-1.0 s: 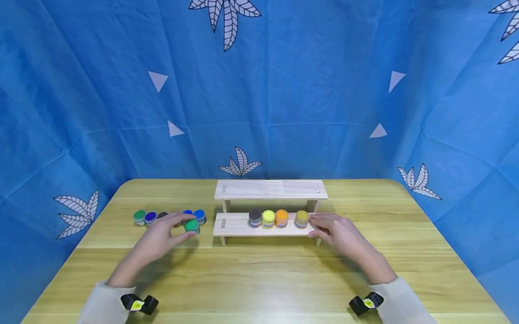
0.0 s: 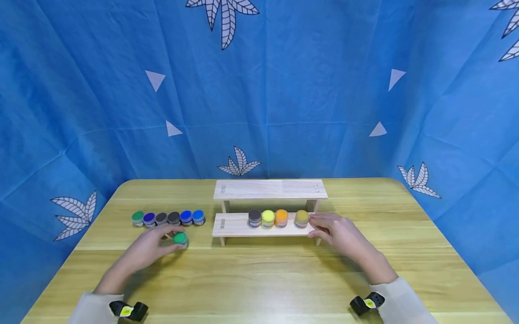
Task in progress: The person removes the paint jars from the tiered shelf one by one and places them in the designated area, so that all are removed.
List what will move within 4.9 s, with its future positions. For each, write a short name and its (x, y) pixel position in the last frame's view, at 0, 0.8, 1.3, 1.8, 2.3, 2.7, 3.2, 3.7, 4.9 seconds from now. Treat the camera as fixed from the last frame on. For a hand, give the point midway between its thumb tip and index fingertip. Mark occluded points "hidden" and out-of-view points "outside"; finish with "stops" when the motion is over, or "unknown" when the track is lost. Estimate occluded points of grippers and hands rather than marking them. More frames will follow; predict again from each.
left hand: (188, 236) (188, 240) (189, 236) (195, 230) (218, 223) (238, 219) (251, 215) (256, 212) (261, 217)

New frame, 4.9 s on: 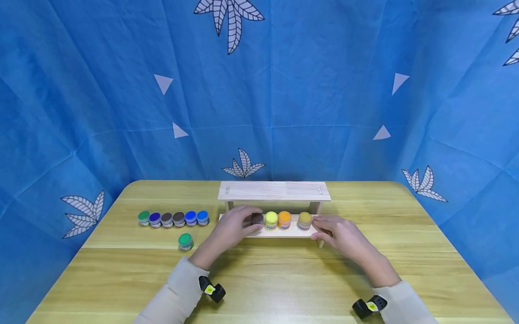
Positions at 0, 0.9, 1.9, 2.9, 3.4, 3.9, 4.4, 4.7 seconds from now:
dark brown-lidded paint jar: (257, 220) (235, 225) (195, 231) (171, 231) (166, 233) (169, 240) stops
left hand: (264, 218) (243, 223) (203, 228) (179, 227) (174, 229) (178, 236) stops

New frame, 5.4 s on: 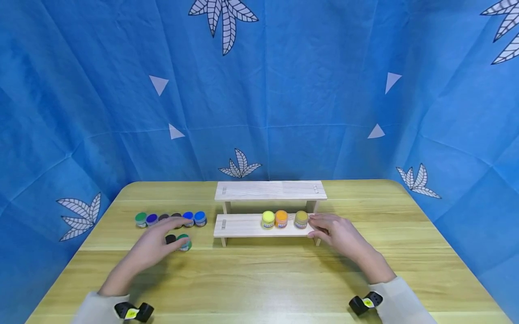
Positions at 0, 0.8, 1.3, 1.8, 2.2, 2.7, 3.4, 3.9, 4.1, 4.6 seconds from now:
bright yellow-lidded paint jar: (268, 220) (268, 220) (268, 220) (268, 220) (268, 220) (268, 218) (244, 220) (222, 226) (212, 226) (188, 228)
left hand: (194, 229) (236, 222) (255, 220) (265, 216) (270, 215) (272, 218) (250, 218) (228, 223) (218, 223) (194, 224)

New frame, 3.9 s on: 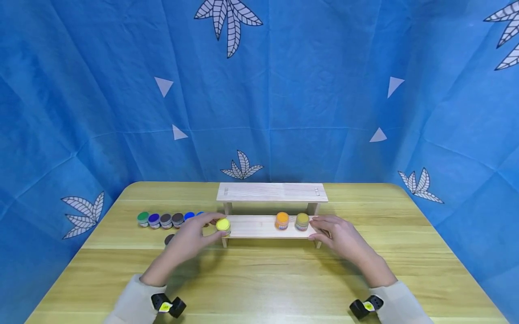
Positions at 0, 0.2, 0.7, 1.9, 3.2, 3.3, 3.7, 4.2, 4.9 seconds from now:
bright yellow-lidded paint jar: (223, 227) (213, 227) (189, 228) (156, 231) (159, 242) stops
left hand: (229, 224) (219, 224) (196, 225) (162, 228) (163, 232) (163, 230) (169, 226) (196, 223) (238, 219)

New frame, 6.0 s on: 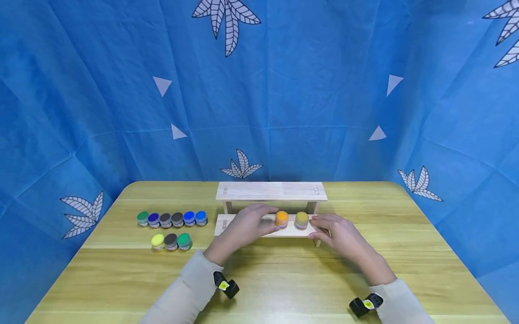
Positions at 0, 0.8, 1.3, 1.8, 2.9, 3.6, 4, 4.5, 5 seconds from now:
orange-lidded paint jar: (281, 219) (281, 220) (273, 221) (251, 221) (200, 224) (168, 225) (154, 227) (143, 233) (144, 240)
left hand: (280, 218) (288, 219) (280, 221) (259, 220) (210, 221) (177, 222) (163, 224) (151, 228) (153, 234)

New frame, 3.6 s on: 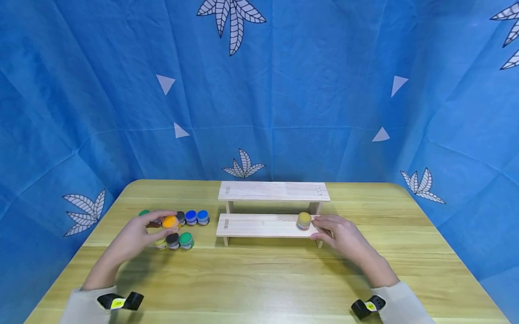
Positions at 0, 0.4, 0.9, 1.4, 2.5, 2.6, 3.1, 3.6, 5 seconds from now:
orange-lidded paint jar: (170, 224) (157, 226) (145, 231) (145, 238) stops
left hand: (180, 221) (165, 223) (153, 226) (155, 233) (155, 223) (157, 222) (178, 222) (207, 222) (285, 218)

